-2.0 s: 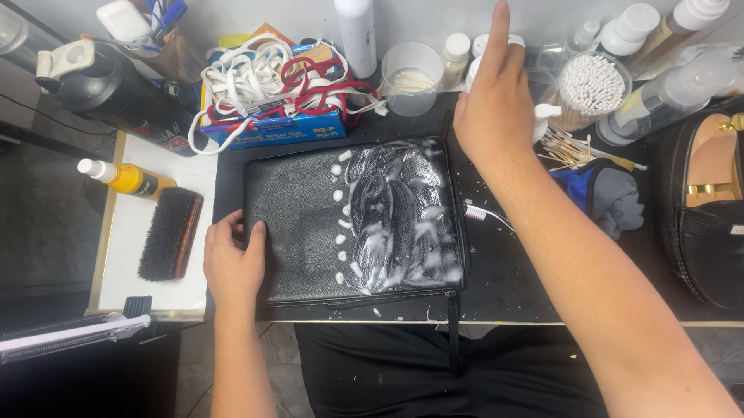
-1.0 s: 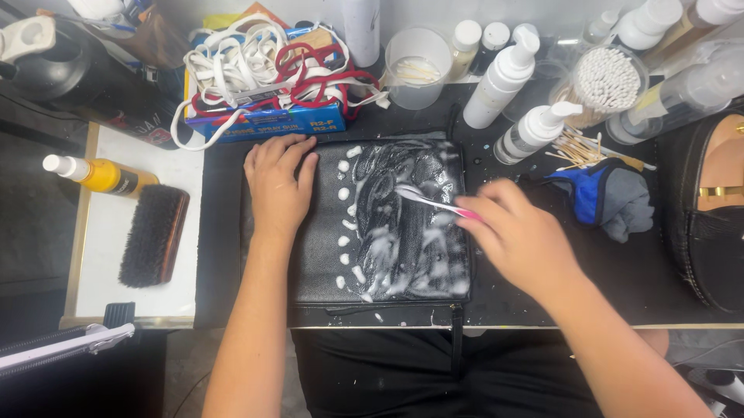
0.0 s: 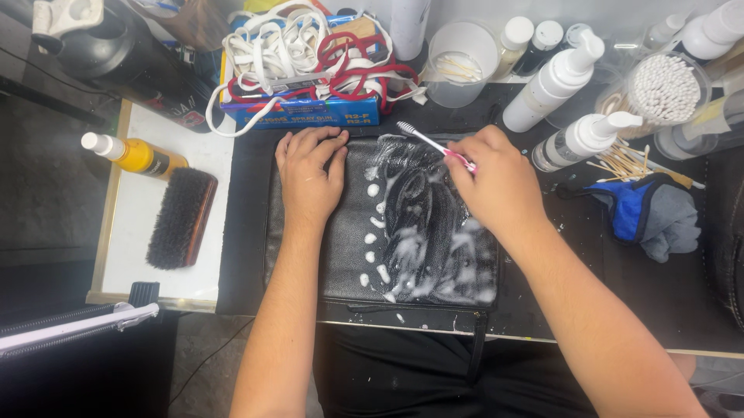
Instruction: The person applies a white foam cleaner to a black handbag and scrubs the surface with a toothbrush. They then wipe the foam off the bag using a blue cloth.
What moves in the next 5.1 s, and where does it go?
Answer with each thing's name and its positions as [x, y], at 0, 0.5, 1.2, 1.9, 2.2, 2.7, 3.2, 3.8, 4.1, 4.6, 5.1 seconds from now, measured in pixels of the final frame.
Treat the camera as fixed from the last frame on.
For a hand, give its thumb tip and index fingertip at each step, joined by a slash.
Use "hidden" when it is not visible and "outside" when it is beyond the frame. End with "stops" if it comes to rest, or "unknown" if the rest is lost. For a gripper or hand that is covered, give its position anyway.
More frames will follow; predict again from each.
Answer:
pink and white toothbrush: [442, 149] [407, 242] [412, 282] [418, 282] [395, 284] [447, 286] [407, 288] [420, 231] [431, 262] [477, 233] [531, 251]
left hand: [344, 149]/[346, 139] [337, 146]/[345, 133] [333, 146]/[344, 133] [332, 150]/[345, 135] [331, 150]/[346, 134] [323, 151]/[341, 132] [299, 151]/[314, 133] [258, 166]/[268, 152] [255, 163]/[259, 149] [260, 164]/[267, 157] [264, 168]/[273, 168]
right hand: [444, 162]/[447, 157] [421, 237]/[421, 229] [433, 274]/[427, 263] [433, 279]/[424, 268] [413, 276]/[404, 267] [462, 284]/[450, 268] [421, 284]/[418, 274] [428, 244]/[429, 235] [437, 266]/[435, 253] [487, 249]/[481, 241] [539, 265]/[534, 239]

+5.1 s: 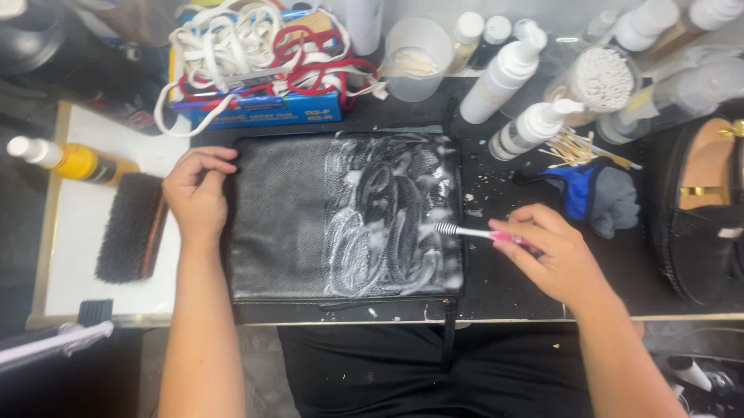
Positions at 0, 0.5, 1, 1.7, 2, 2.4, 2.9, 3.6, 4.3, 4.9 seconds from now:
pink and white toothbrush: [488, 235] [526, 197] [543, 203] [523, 191] stops
small foam pump bottle with grey label: [524, 130] [524, 130] [535, 119] [316, 193] [324, 183] [323, 180] [324, 182] [321, 179] [304, 211] [300, 238]
left hand: [219, 171]/[228, 170] [246, 140]/[250, 128] [553, 144]/[555, 69] [339, 206]/[329, 148] [335, 204]/[340, 149] [331, 202]/[340, 143] [332, 205]/[342, 150] [328, 199]/[339, 148] [316, 232]/[330, 186] [304, 261]/[327, 215]
right hand: [499, 248]/[493, 224] [542, 216]/[541, 196] [546, 217]/[550, 199] [540, 214]/[542, 200] stops

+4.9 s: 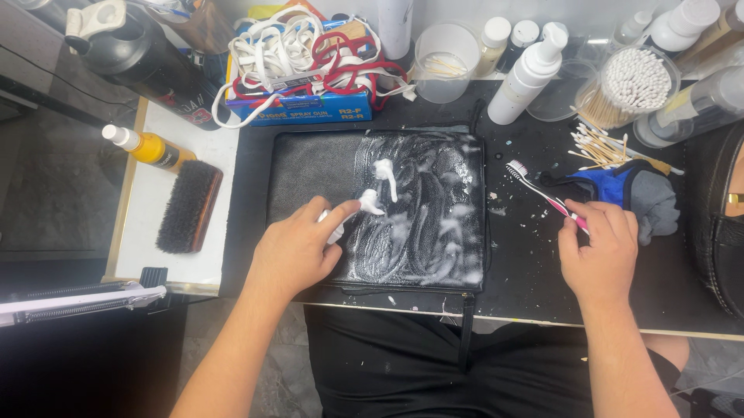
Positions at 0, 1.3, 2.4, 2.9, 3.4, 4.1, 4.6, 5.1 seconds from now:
pink and white toothbrush: [549, 199] [552, 199] [552, 199] [553, 201] [555, 201] [644, 213] [642, 217] [479, 187]
small foam pump bottle with grey label: [330, 228] [353, 217] [388, 172] [403, 196] [409, 212] [555, 134] [587, 127] [566, 134]
left hand: [332, 246]/[355, 205] [342, 238]/[375, 208] [388, 186]/[418, 147] [402, 206]/[443, 177] [409, 229]/[464, 183] [571, 159]/[561, 88] [587, 154]/[584, 86] [298, 149]/[302, 144]
right hand: [568, 223]/[567, 209] [570, 224]/[570, 211] [570, 224]/[570, 205] [571, 224]/[571, 207] [572, 224]/[572, 207] [639, 230]/[652, 216] [633, 233]/[649, 226] [495, 210]/[485, 194]

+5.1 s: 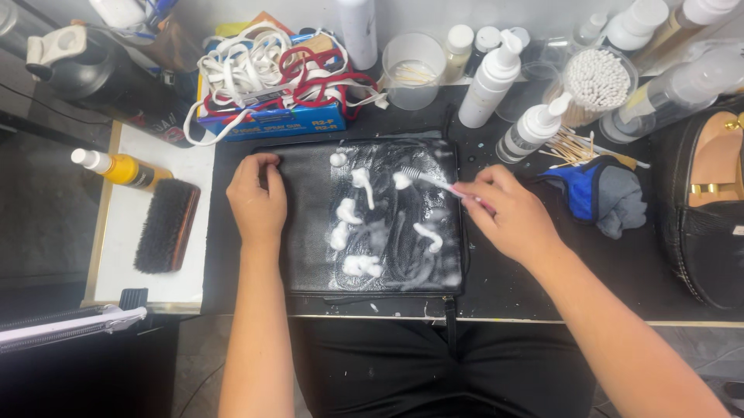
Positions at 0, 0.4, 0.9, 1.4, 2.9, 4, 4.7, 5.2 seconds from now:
pink and white toothbrush: [451, 188] [467, 224] [488, 255] [483, 273] [491, 260] [449, 196] [373, 165] [371, 159]
right hand: [468, 210]/[458, 195] [490, 237]/[479, 222] [499, 269]/[480, 254] [504, 281]/[490, 268] [505, 266]/[501, 257] [460, 208]/[455, 196] [390, 175]/[385, 165] [383, 172]/[380, 161]

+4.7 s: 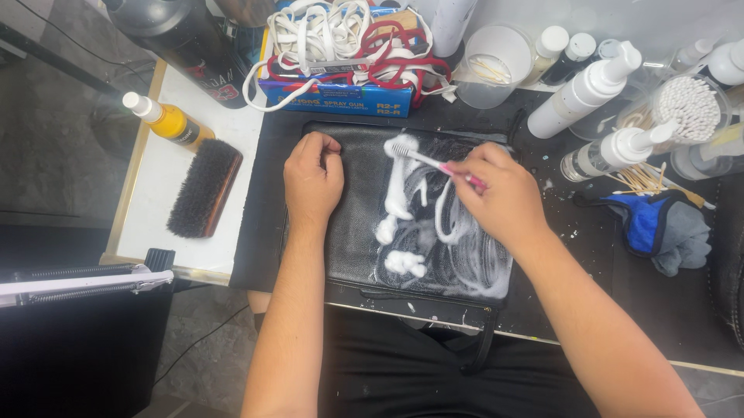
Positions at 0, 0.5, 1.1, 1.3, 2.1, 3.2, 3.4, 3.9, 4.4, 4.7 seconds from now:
pink and white toothbrush: [442, 166] [442, 159] [428, 240] [426, 233] [435, 257] [499, 263] [494, 278] [538, 282] [436, 236] [441, 227]
right hand: [459, 179]/[455, 168] [452, 174]/[450, 163] [451, 247]/[442, 235] [446, 249]/[438, 237] [450, 266]/[441, 257] [508, 275]/[500, 263] [512, 287]/[502, 271] [556, 295]/[548, 280] [453, 245]/[446, 236] [452, 238]/[452, 230]

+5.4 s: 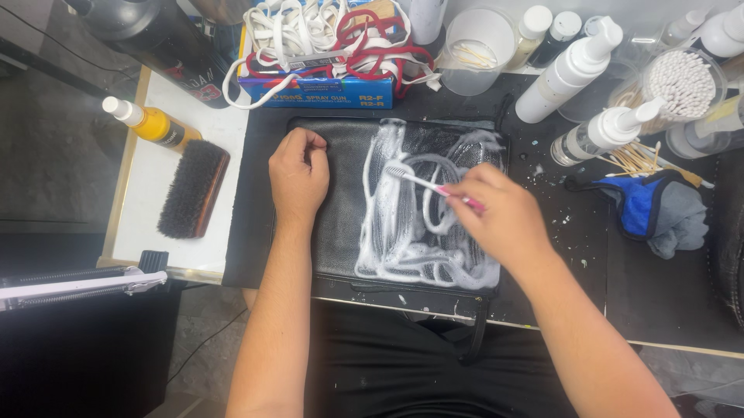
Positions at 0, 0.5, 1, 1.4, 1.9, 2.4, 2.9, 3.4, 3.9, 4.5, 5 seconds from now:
pink and white toothbrush: [437, 188] [414, 207] [407, 267] [414, 199] [433, 142] [467, 176] [462, 152] [488, 161] [432, 150] [477, 155] [491, 160]
right hand: [451, 207]/[447, 196] [425, 220]/[426, 213] [425, 272]/[421, 262] [430, 205]/[429, 197] [440, 157]/[438, 149] [473, 190]/[473, 179] [475, 167]/[477, 157] [497, 175]/[499, 168] [442, 163]/[443, 158] [484, 169]/[486, 163] [496, 173]/[498, 165]

